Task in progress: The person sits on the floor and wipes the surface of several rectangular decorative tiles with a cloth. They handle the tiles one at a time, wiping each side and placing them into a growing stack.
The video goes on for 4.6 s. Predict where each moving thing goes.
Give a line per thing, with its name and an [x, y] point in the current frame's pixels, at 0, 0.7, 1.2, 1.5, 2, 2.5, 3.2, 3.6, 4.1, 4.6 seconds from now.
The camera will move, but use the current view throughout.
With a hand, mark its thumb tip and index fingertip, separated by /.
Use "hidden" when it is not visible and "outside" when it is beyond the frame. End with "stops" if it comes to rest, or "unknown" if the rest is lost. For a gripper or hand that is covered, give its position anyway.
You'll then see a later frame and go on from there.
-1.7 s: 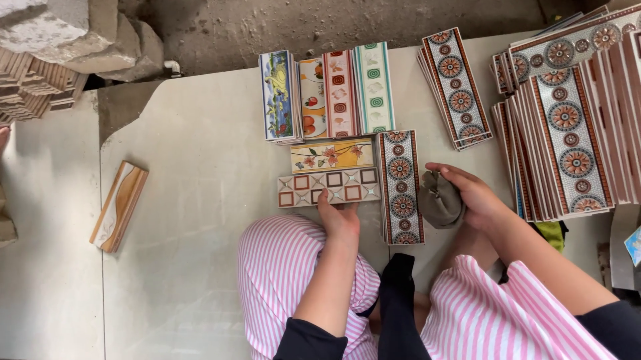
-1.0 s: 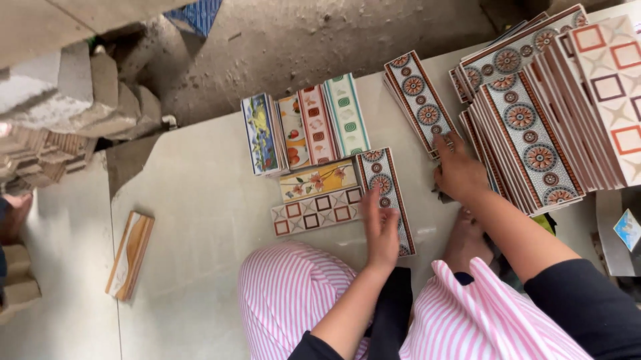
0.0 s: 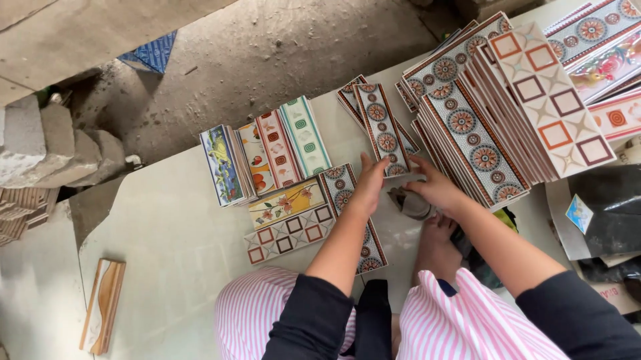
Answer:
grey-brown cloth: [412, 202] [401, 278] [345, 226] [335, 238] [371, 179] [437, 142] [354, 215] [399, 176] [409, 182] [349, 235]
orange medallion mosaic tile: [382, 129] [359, 204] [365, 206] [347, 204] [384, 234] [399, 232] [366, 209] [385, 236] [387, 221] [352, 204]
left hand: [387, 157]/[361, 154] [335, 213]/[377, 201] [336, 216]/[368, 213] [345, 216]/[382, 214] [358, 231]/[396, 232] [370, 239]/[409, 236] [337, 223]/[376, 223] [358, 232]/[401, 239] [356, 226]/[402, 229] [320, 205]/[376, 209]
right hand: [401, 183]/[408, 157] [390, 261]/[380, 247] [360, 253]/[343, 208] [341, 283]/[320, 233] [369, 208]/[374, 142] [428, 148]/[432, 156] [370, 258]/[341, 229] [391, 190]/[398, 156] [418, 201]/[413, 164] [359, 282]/[335, 243]

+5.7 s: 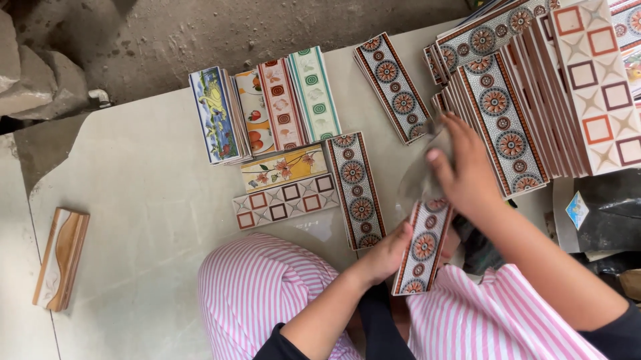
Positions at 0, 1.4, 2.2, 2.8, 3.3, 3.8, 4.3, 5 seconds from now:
grey-brown cloth: [425, 168] [413, 201] [429, 188] [445, 172] hidden hidden hidden hidden
orange medallion mosaic tile: [430, 222] [363, 169] [400, 197] [404, 197] [383, 192] [367, 194] [361, 191] [362, 191]
left hand: [410, 220]/[443, 216] [330, 175]/[365, 168] [366, 214]/[385, 212] [373, 211]/[421, 209] [364, 183]/[373, 184] [348, 194]/[342, 192] [353, 198]/[333, 180] [353, 199]/[333, 179]
right hand: [429, 152]/[443, 116] [407, 191]/[411, 175] [419, 175]/[422, 169] [435, 164]/[436, 154] [410, 208]/[412, 212] [401, 227]/[395, 231] [387, 228]/[393, 230] [386, 232]/[397, 232]

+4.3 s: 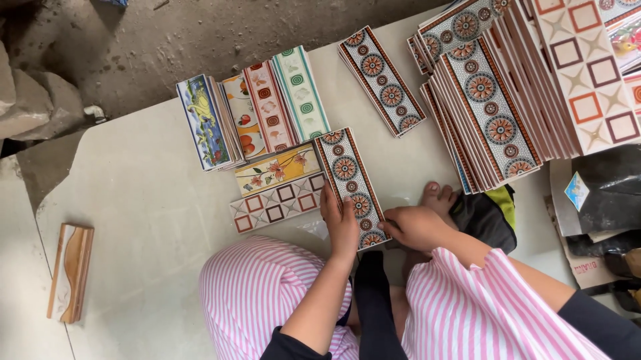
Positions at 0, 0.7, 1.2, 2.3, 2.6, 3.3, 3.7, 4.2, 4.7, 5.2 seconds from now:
grey-brown cloth: hidden hidden hidden hidden hidden [418, 196] [424, 205] [424, 183] [414, 229] [438, 184]
orange medallion mosaic tile: [382, 80] [382, 80] [382, 80] [382, 80] [382, 80] [382, 80] [382, 77] [387, 85] [390, 120] [396, 122]
left hand: [345, 196]/[325, 179] [346, 197]/[325, 178] [344, 197]/[324, 177] [342, 196]/[324, 176] [343, 197]/[322, 177] [407, 132]/[418, 107] [402, 122]/[428, 105] [401, 131]/[420, 127] [400, 170]/[419, 164] [414, 171]/[416, 170]
right hand: [381, 224]/[389, 225] [382, 227]/[393, 227] [397, 233]/[385, 209] [389, 246]/[379, 202] [389, 240]/[382, 199] [414, 173]/[414, 170] [424, 181]/[419, 179] [432, 162]/[427, 163] [405, 208]/[395, 201] [451, 156]/[438, 169]

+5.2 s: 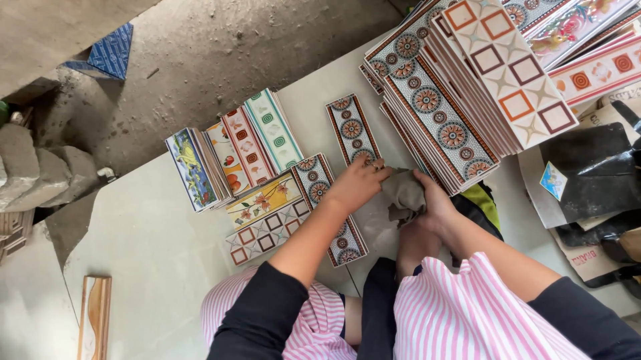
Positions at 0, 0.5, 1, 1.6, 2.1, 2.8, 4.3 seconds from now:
grey-brown cloth: [405, 194] [415, 228] [389, 243] [329, 196] [285, 221] [303, 166] hidden
orange medallion mosaic tile: [357, 143] [373, 189] [326, 217] [327, 215] [325, 221] [334, 241] [325, 246]
left hand: [378, 185]/[379, 185] [366, 237]/[399, 236] [290, 214]/[337, 197] [287, 219]/[331, 209] [293, 221]/[349, 221] [301, 238]/[359, 230] [292, 242]/[349, 237]
right hand: [408, 166]/[405, 179] [380, 199]/[382, 202] [349, 215]/[362, 223] [322, 240]/[303, 237] [297, 228]/[285, 219] [302, 173]/[311, 163] [303, 212]/[294, 203]

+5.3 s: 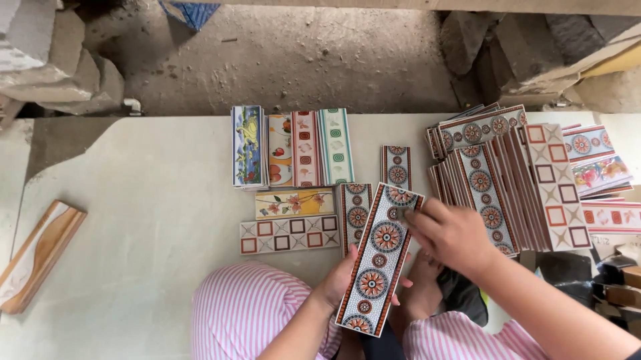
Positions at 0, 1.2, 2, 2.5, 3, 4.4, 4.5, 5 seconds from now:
grey-brown cloth: [409, 216] [428, 206] [386, 270] [380, 270] [371, 275] hidden hidden hidden
orange medallion mosaic tile: [380, 260] [385, 267] [377, 237] [359, 227] [357, 230] [367, 242] [365, 238] [373, 249]
left hand: [353, 247]/[406, 258] [361, 255]/[411, 267] [351, 228]/[394, 225] [333, 223]/[374, 212] [331, 224]/[373, 215] [341, 236]/[386, 230] [339, 232]/[384, 227] [344, 241]/[386, 242]
right hand: [406, 226]/[411, 218] [424, 210]/[435, 209] [364, 304]/[370, 305] [356, 309]/[359, 304] [364, 302]/[370, 300] [369, 289]/[375, 289] [366, 294]/[375, 290] [382, 253]/[388, 250]

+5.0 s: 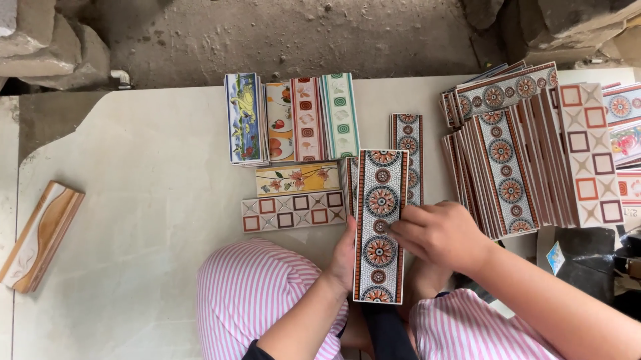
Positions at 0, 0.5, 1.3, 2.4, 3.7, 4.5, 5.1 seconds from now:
grey-brown cloth: hidden [383, 236] [386, 209] [447, 175] [465, 197] [412, 208] [429, 192]
orange medallion mosaic tile: [381, 227] [386, 225] [390, 234] [399, 241] [411, 233] [398, 228] [385, 224]
left hand: [350, 220]/[395, 219] [355, 213]/[402, 217] [365, 212]/[410, 219] [377, 230]/[418, 228] [394, 271]/[404, 241] [391, 244]/[404, 221] [385, 262]/[384, 200]
right hand: [391, 234]/[397, 231] [381, 239]/[380, 224] [418, 288]/[372, 227] [436, 184]/[432, 166] [450, 208]/[440, 183] [420, 222]/[404, 200] [433, 207]/[426, 179]

